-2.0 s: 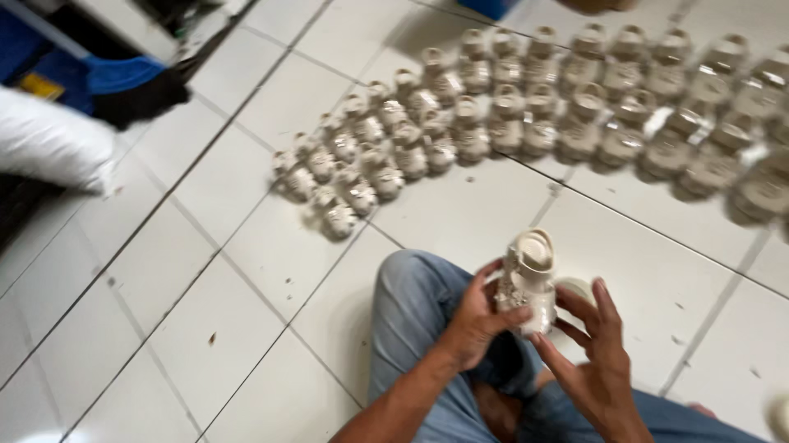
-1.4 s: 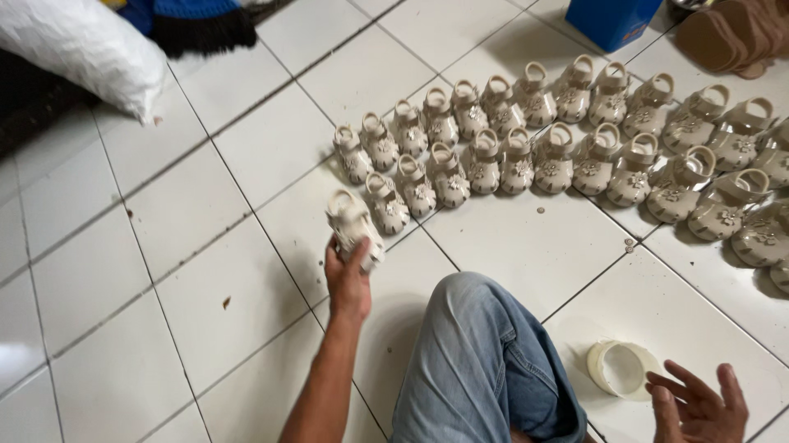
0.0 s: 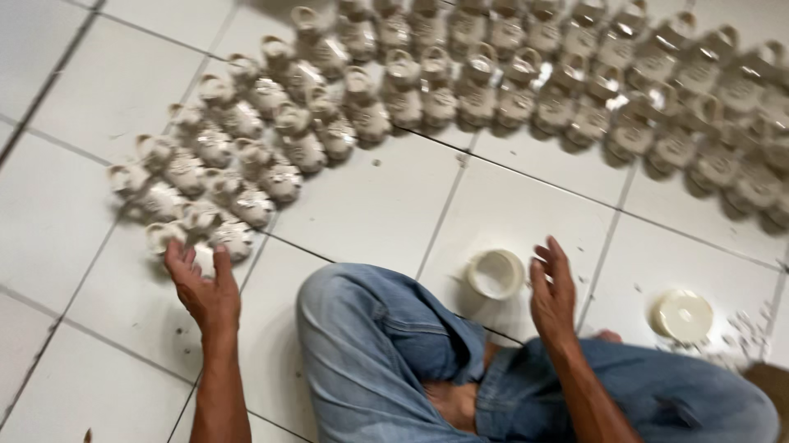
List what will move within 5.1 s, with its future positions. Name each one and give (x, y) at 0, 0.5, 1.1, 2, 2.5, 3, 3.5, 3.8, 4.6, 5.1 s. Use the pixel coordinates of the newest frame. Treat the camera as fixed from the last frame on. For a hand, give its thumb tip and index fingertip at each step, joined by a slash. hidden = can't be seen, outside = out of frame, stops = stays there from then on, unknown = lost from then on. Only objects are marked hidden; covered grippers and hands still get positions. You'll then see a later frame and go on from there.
small white plastic jar: (494, 276) (490, 271) (496, 241) (505, 240) stops
left hand: (225, 239)/(170, 228) (490, 296)/(480, 233) (501, 265)/(483, 193) (531, 229)/(556, 264) (605, 315)/(606, 255) (590, 242)/(593, 249) (565, 239)/(580, 288) (586, 263)/(609, 312) (554, 263)/(592, 320) (507, 256)/(499, 253)
right hand: (533, 256)/(549, 227) (513, 242)/(501, 250) (525, 260)/(523, 257) (555, 286)/(483, 272) (608, 267)/(597, 235) (559, 303)/(519, 258) (549, 315)/(505, 270) (634, 349)/(532, 288) (615, 341)/(522, 270) (503, 332)/(510, 251)

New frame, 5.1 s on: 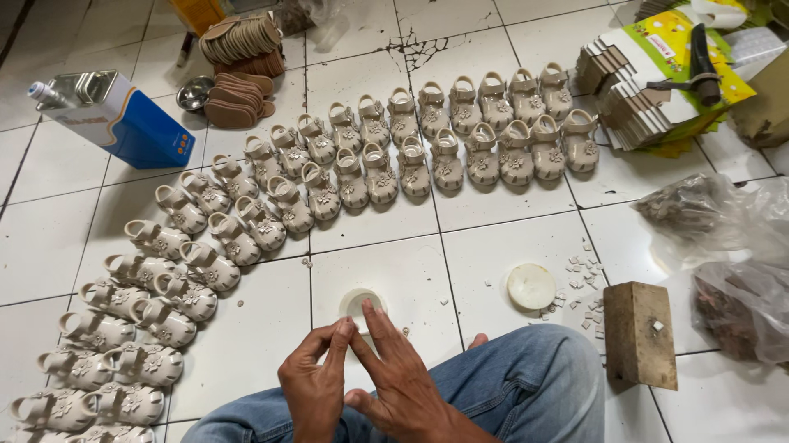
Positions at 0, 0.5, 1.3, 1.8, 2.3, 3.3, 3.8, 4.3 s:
round cream jar lid: (531, 287) (531, 287) (531, 287) (531, 287) (531, 287) (531, 287) (523, 285) (470, 275)
left hand: (346, 326)/(350, 324) (313, 327)/(343, 348) (336, 309)/(364, 329) (353, 321)/(391, 321) (358, 307)/(367, 301) (328, 324)/(325, 338) (326, 317)/(328, 319) (352, 304)/(354, 293)
right hand: (349, 397)/(346, 320) (370, 409)/(334, 334) (367, 373)/(356, 334) (436, 346)/(355, 325) (367, 394)/(359, 311) (485, 243)/(490, 261) (508, 309)/(525, 240) (463, 303)/(475, 236)

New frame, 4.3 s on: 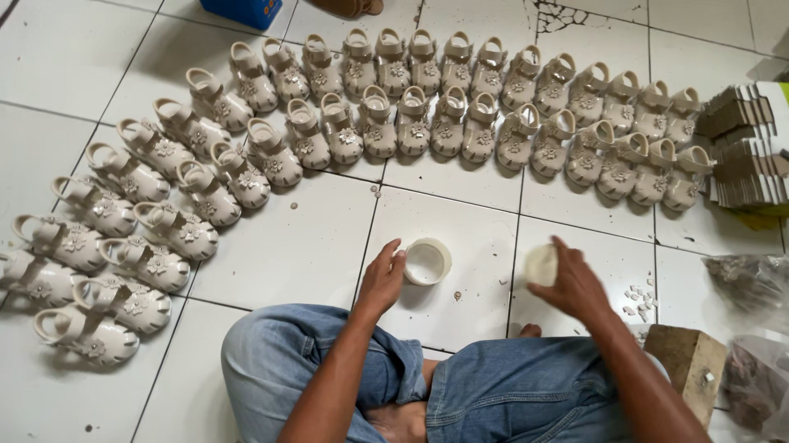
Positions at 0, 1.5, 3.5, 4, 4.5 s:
small white plastic jar: (427, 262) (419, 278) (651, 248) (682, 227) (682, 227)
round cream jar lid: (541, 267) (420, 274) (657, 244) (693, 223) (693, 223)
wooden block with metal stud: (688, 369) (688, 369) (688, 369) (682, 357) (717, 336)
left hand: (402, 249)/(400, 239) (415, 261)/(409, 254) unknown
right hand: (516, 289)/(548, 229) (405, 293)/(433, 242) (614, 245)/(679, 222) (674, 325)/(700, 324) (655, 292)/(715, 321)

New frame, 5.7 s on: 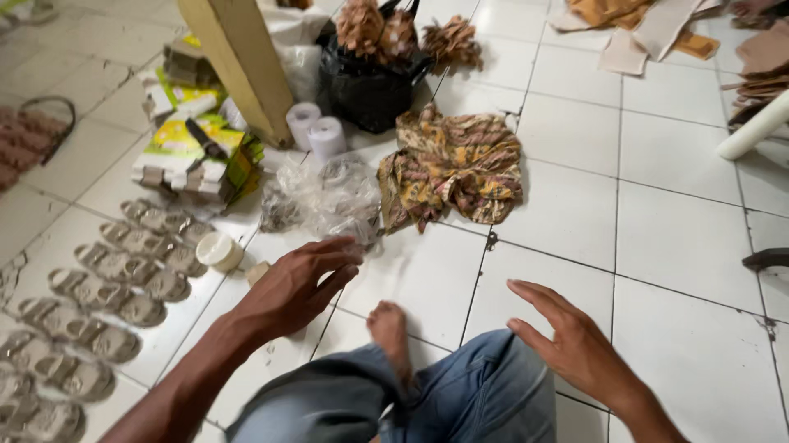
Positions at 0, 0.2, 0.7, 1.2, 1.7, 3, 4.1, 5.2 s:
bundle of tan sandal uppers: (452, 44) (452, 44) (452, 44) (452, 44) (452, 44) (448, 55) (309, 107) outside
black tie cord: hidden hidden hidden hidden hidden hidden (316, 82) outside
left hand: (355, 271)/(357, 268) (377, 252)/(390, 239) (467, 243)/(458, 251) (424, 167)/(419, 180) (396, 104)/(397, 107) (388, 102)/(369, 72) (281, 218)/(267, 211) outside
right hand: (510, 321)/(508, 278) (571, 329)/(573, 287) (582, 250)/(593, 208) (514, 186)/(516, 162) (556, 63)/(561, 45) (469, 86)/(452, 58) (354, 135)/(315, 122) (270, 435)/outside

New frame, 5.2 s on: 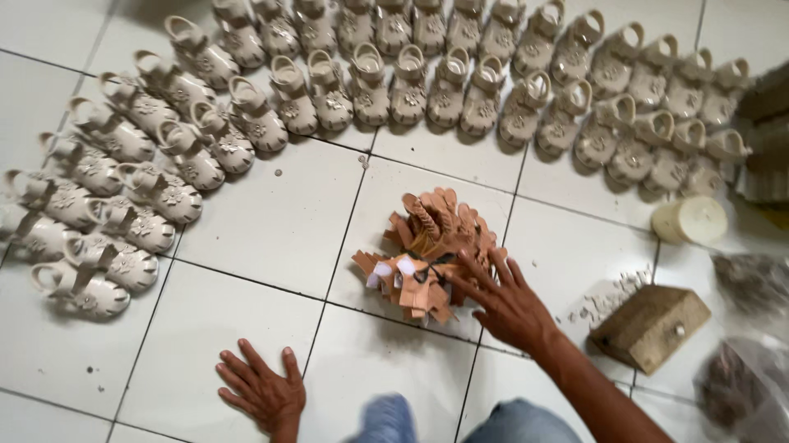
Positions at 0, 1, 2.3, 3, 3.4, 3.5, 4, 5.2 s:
bundle of tan sandal uppers: (434, 256) (420, 285) (444, 250) (451, 252) (452, 250) (453, 249) (446, 250) (436, 249)
black tie cord: (434, 267) (427, 289) (434, 277) (445, 279) (441, 281) stops
left hand: (288, 345)/(236, 334) (307, 319)/(252, 301) (438, 297)/(415, 248) (437, 276)/(443, 261) (441, 272)/(443, 266) (442, 270)/(443, 264) (427, 258)/(430, 263) (430, 265)/(431, 278)
right hand: (477, 319)/(448, 275) (671, 302)/(690, 280) (455, 275)/(452, 273) (450, 275)/(442, 272) (450, 275)/(442, 271) (445, 277)/(438, 271) (452, 271)/(446, 269) (441, 278)/(441, 273)

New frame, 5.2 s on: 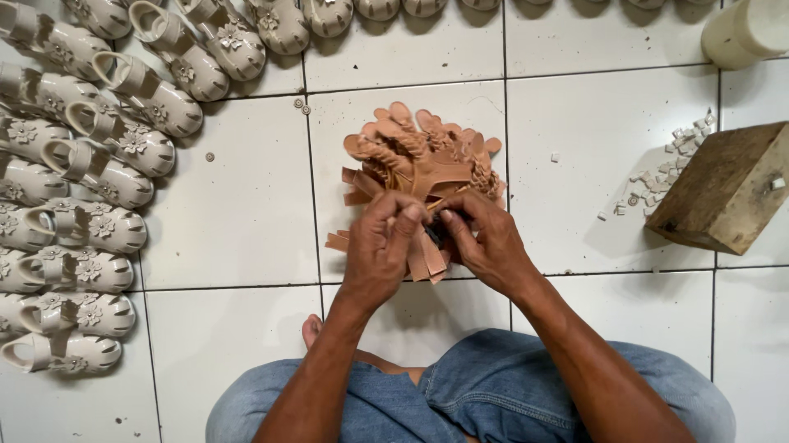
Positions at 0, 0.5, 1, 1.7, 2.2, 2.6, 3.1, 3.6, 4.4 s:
black tie cord: (434, 225) (437, 221) (470, 175) (556, 215) (562, 318) stops
tan sandal upper with white velcro patch: hidden hidden hidden hidden (440, 211) (473, 187) (466, 211) (405, 208) (439, 215)
left hand: (417, 208)/(425, 222) (443, 244)/(428, 177) (465, 238)/(437, 165) (460, 232)/(414, 148) (389, 196)/(390, 208) (389, 184)/(403, 184) (428, 202)/(448, 214) (373, 196)/(410, 188) (434, 214)/(446, 221)
right hand: (442, 216)/(440, 210) (442, 220)/(451, 220) (462, 180)/(455, 185) (603, 213)/(602, 217) (498, 205)/(479, 177) (520, 190)/(521, 176) (478, 216)/(471, 226) (468, 284)/(466, 259) (484, 242)/(489, 220)

